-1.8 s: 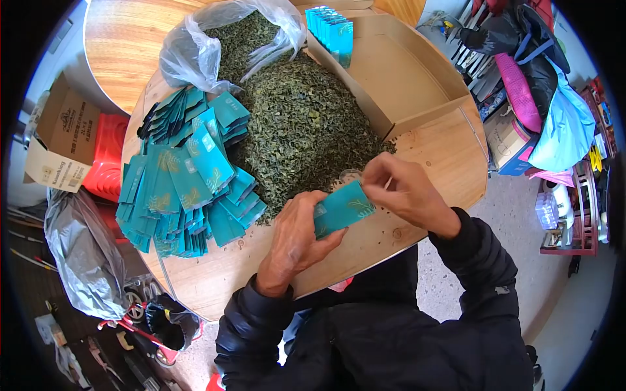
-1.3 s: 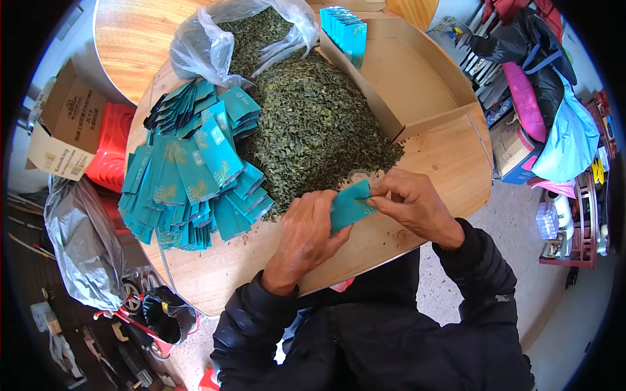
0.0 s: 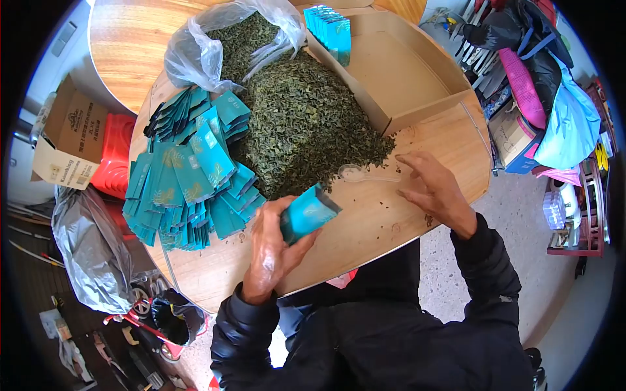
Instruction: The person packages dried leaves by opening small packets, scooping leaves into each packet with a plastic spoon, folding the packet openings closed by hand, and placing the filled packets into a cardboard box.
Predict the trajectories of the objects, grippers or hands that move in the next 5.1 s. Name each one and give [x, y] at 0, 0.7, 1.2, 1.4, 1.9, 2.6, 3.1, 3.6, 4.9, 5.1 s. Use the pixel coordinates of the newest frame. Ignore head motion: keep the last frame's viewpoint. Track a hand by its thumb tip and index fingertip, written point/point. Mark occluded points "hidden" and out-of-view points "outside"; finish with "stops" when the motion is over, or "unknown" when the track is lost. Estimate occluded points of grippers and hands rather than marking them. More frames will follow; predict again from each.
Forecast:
teal tea packet: [308, 214] [271, 223] [281, 222] [283, 221] [298, 211] [309, 207] [311, 208] [308, 207] [299, 206] [298, 205]
clear plastic spoon: [364, 176] [349, 189] [331, 167] [331, 172] [338, 166] [336, 183] [320, 188] [326, 183] [358, 170] [353, 165]
left hand: [311, 228]/[292, 200] [287, 243]/[259, 212] [296, 244]/[271, 211] [294, 240]/[272, 212] [308, 230]/[284, 205] [315, 224]/[292, 199] [318, 225]/[297, 201] [316, 224]/[291, 198] [310, 221]/[283, 198] [309, 221]/[282, 198]
right hand: [404, 185]/[399, 161] [372, 198]/[372, 202] [352, 162]/[351, 160] [356, 176]/[352, 170] [380, 168]/[374, 162] [369, 182]/[363, 176] [339, 176]/[336, 181] [355, 162]/[348, 167] [388, 174]/[390, 178] [379, 172]/[380, 168]

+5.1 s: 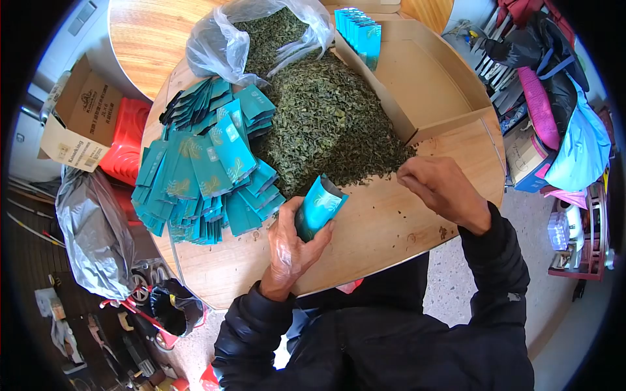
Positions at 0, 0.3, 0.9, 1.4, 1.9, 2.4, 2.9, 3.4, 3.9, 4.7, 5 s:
clear plastic spoon: [387, 174] [372, 169] [377, 168] [367, 184] [354, 194] [358, 191] [382, 173] [369, 173] [370, 171] [356, 186] [350, 192]
right hand: [404, 181]/[405, 178] [386, 173]/[385, 168] [402, 177]/[402, 171] [404, 191]/[401, 186] [371, 197]/[371, 191] [384, 171]/[378, 178] [422, 149]/[417, 156] [382, 178]/[384, 172] [390, 181]/[388, 173] [394, 198]/[386, 193] [368, 198]/[367, 193]

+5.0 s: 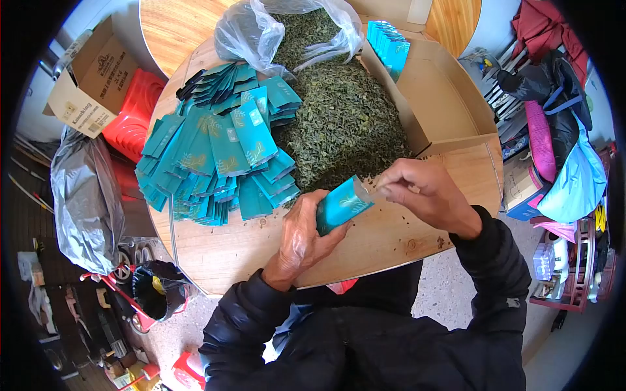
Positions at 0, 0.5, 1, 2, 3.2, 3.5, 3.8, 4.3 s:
teal tea packet: [343, 205] [340, 205] [340, 203] [340, 203] [341, 206] [341, 205] [339, 206] [356, 216]
clear plastic spoon: [372, 189] [375, 186] [403, 182] [387, 181] [399, 172] [384, 187] [380, 180] [386, 181]
right hand: [387, 196]/[387, 191] [405, 171]/[399, 175] [416, 187]/[417, 184] [419, 192]/[421, 184] [430, 170]/[423, 172] [408, 193]/[407, 190] [403, 194]/[401, 185] [371, 228]/[378, 204]

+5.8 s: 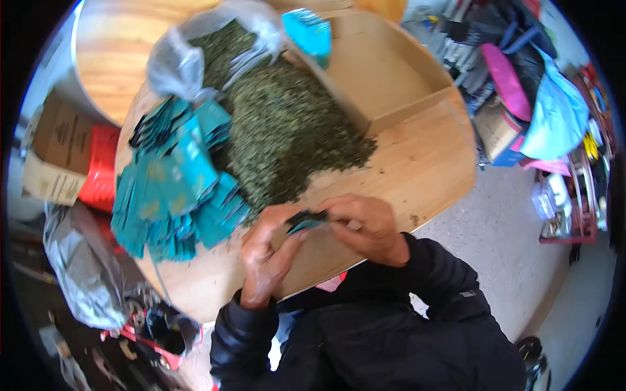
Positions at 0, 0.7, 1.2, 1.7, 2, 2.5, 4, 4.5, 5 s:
teal tea packet: [306, 222] [297, 234] [301, 235] [309, 234] [310, 233] [310, 228] [325, 49] stops
left hand: [302, 235]/[297, 217] [305, 237]/[301, 221] [310, 234]/[306, 226] [313, 232]/[312, 224] [317, 234]/[314, 224] [309, 230]/[308, 221] [315, 231]/[312, 218] [316, 229]/[313, 221] [324, 236]/[317, 228]
right hand: [326, 229]/[330, 221] [319, 238]/[313, 227] [321, 239]/[316, 225] [326, 235]/[322, 223] [329, 234]/[327, 223] [328, 230]/[320, 218] [330, 46]/[332, 49] [348, 39]/[347, 42] [332, 351]/[319, 347]

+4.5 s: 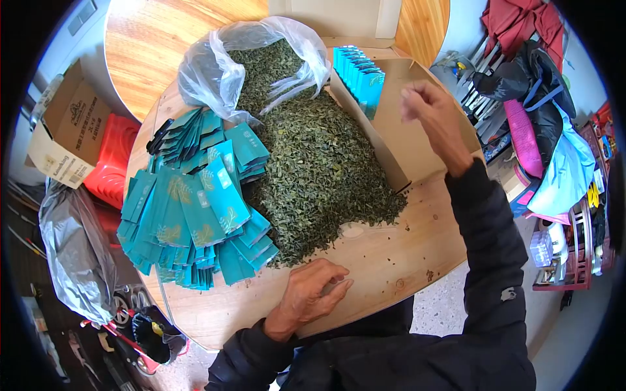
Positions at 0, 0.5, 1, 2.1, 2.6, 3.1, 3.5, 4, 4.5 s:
right hand: [404, 95]/[401, 97] outside outside outside outside outside outside outside [421, 384]/[429, 377]

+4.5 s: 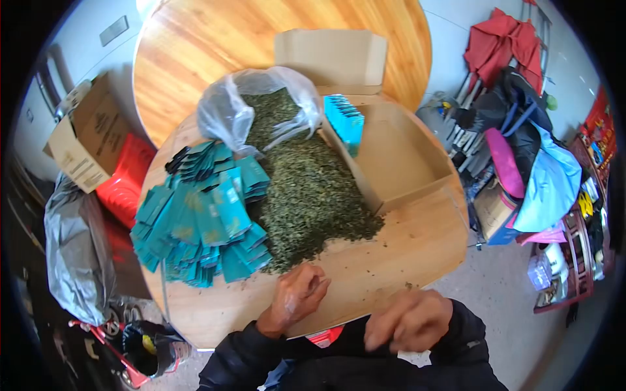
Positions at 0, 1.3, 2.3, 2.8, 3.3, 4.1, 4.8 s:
right hand: [388, 350]/[395, 343] [356, 289]/[358, 284] [358, 289]/[359, 285] [358, 291]/[359, 286] [360, 292]/[359, 284] stops

